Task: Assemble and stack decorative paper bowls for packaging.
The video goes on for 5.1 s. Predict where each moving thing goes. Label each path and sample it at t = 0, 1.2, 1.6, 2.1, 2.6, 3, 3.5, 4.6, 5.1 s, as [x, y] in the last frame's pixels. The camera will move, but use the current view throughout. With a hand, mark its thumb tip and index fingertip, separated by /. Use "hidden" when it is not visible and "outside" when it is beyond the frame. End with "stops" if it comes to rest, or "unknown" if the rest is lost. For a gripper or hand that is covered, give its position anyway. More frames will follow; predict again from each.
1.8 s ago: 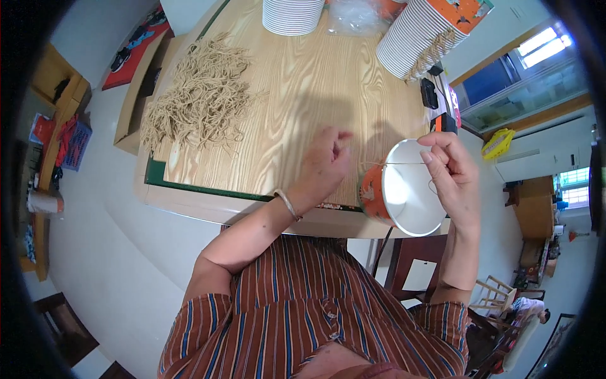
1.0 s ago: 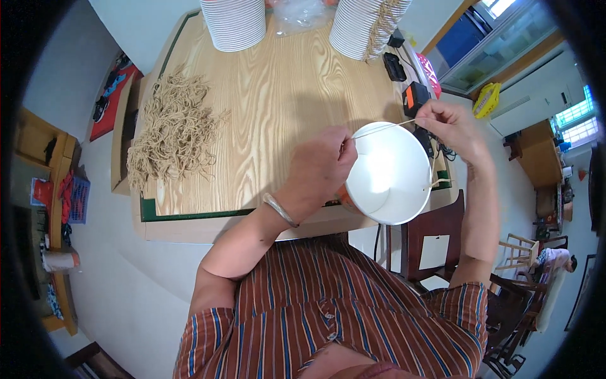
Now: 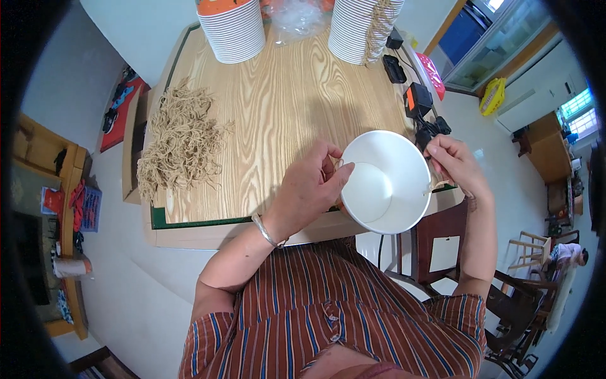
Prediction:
orange paper bowl with twine handle: [384, 182] [418, 69] [457, 45] hidden hidden outside outside outside outside
left hand: [348, 168]/[338, 161] [408, 19]/[399, 21] [431, 15]/[424, 9] outside unknown
right hand: [430, 147]/[430, 157] [464, 77]/[472, 80] [490, 62]/[494, 63] [511, 9]/[512, 11] outside outside outside outside outside

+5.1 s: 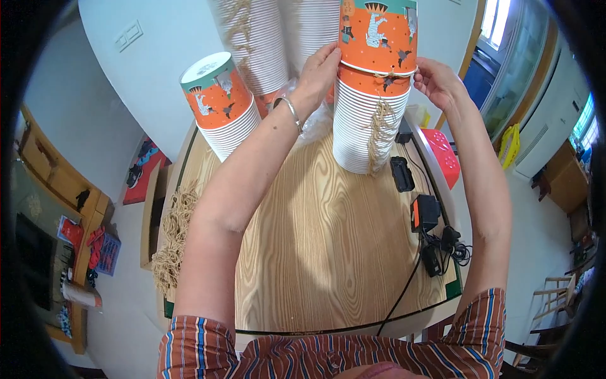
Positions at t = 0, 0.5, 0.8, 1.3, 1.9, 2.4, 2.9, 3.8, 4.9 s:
orange paper bowl with twine handle: [378, 36] [380, 38] [378, 42] [376, 46] stops
left hand: [339, 49]/[344, 46] [337, 47]/[343, 45] [336, 53]/[342, 51] [336, 57]/[342, 53] [336, 58]/[343, 55] [335, 59]/[340, 59] [336, 61]/[340, 62] [337, 56]/[338, 61] [327, 61]/[326, 65]
right hand: [416, 59]/[413, 62] [414, 70]/[414, 66] [413, 73]/[413, 70] [412, 77]/[413, 74] [412, 77]/[412, 74] [411, 78]/[414, 75] [411, 79]/[413, 80] stops

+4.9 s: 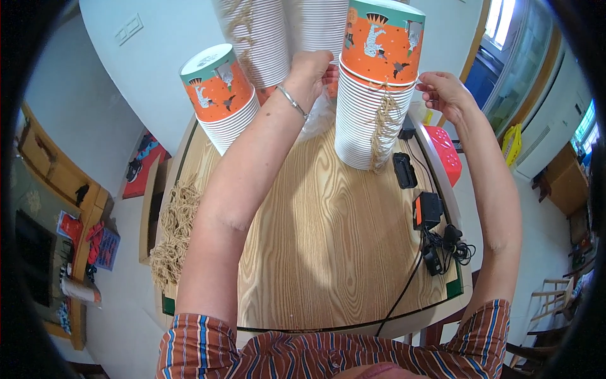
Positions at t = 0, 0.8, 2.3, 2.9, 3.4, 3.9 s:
left hand: [331, 54]/[330, 59] [333, 54]/[333, 59] [343, 58]/[344, 62] [343, 63]/[343, 67] [345, 61]/[343, 66] [347, 59]/[345, 60]

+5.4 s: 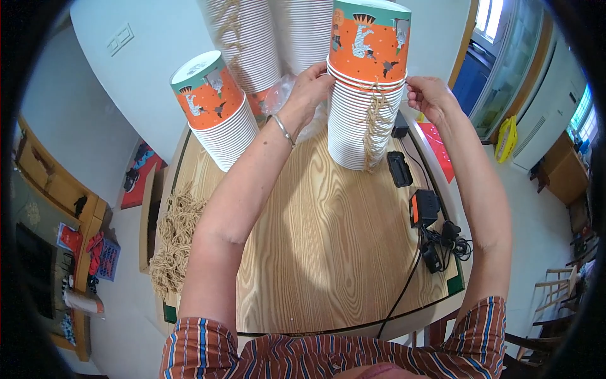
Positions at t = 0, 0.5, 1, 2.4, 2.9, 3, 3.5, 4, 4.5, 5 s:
left hand: [336, 76]/[336, 66] [333, 77]/[334, 63] [333, 72]/[340, 63] [332, 79]/[326, 63] [344, 80]/[329, 66] [347, 80]/[330, 66] [350, 82]/[332, 66] [358, 82]/[331, 68] [370, 87]/[334, 55] [370, 87]/[337, 55]
right hand: [405, 78]/[406, 82] [404, 78]/[410, 82] [404, 81]/[410, 85] [411, 84]/[410, 78] [408, 95]/[407, 80] [399, 99]/[399, 83] [393, 103]/[396, 96] [386, 104]/[383, 96] [394, 102]/[390, 95] [413, 85]/[406, 80]

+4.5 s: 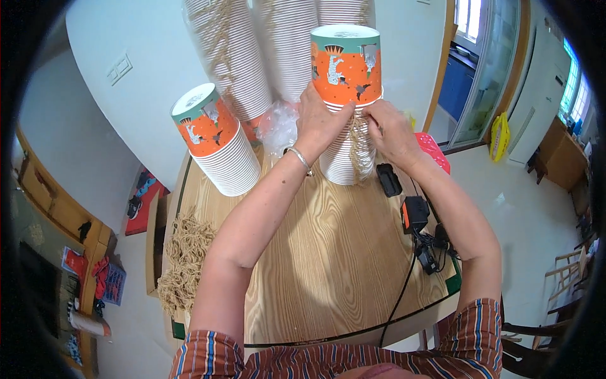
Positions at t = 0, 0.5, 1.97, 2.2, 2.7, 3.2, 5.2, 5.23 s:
left hand: [351, 106]/[317, 80] [351, 106]/[319, 80] [349, 113]/[327, 81] [351, 112]/[329, 81] [348, 116]/[326, 85] [345, 121]/[338, 95] [340, 153]/[349, 132] [337, 157]/[346, 135]
right hand: [374, 118]/[370, 112] [394, 99]/[387, 95] [380, 131]/[378, 126] [394, 107]/[392, 100] [397, 124]/[392, 112] [382, 130]/[376, 119] [387, 141]/[390, 134] [388, 143]/[391, 139]

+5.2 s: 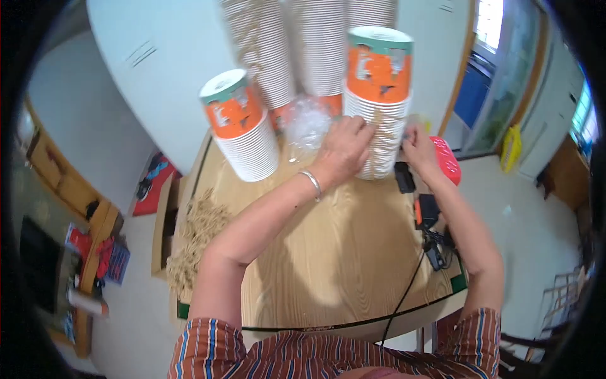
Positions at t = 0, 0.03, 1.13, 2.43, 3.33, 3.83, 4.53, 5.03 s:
orange paper bowl: [232, 103] [232, 103] [234, 103] [192, 62] [229, 251] [233, 249] [237, 238] [217, 250]
orange paper bowl: hidden hidden hidden [218, 104] [240, 191] [246, 204] [249, 189] [275, 147]
left hand: [366, 146]/[376, 127] [363, 149]/[373, 130] [233, 106]/[222, 99] [181, 67]/[180, 56] [219, 246]/[223, 214] [220, 260]/[238, 229] [233, 259]/[223, 228] [192, 276]/[206, 245]
right hand: [409, 140]/[412, 134] [409, 142]/[412, 139] [238, 112]/[260, 84] [223, 56]/[247, 32] [257, 242]/[228, 245] [261, 219]/[257, 210] [271, 204]/[280, 206] [305, 119]/[310, 123]

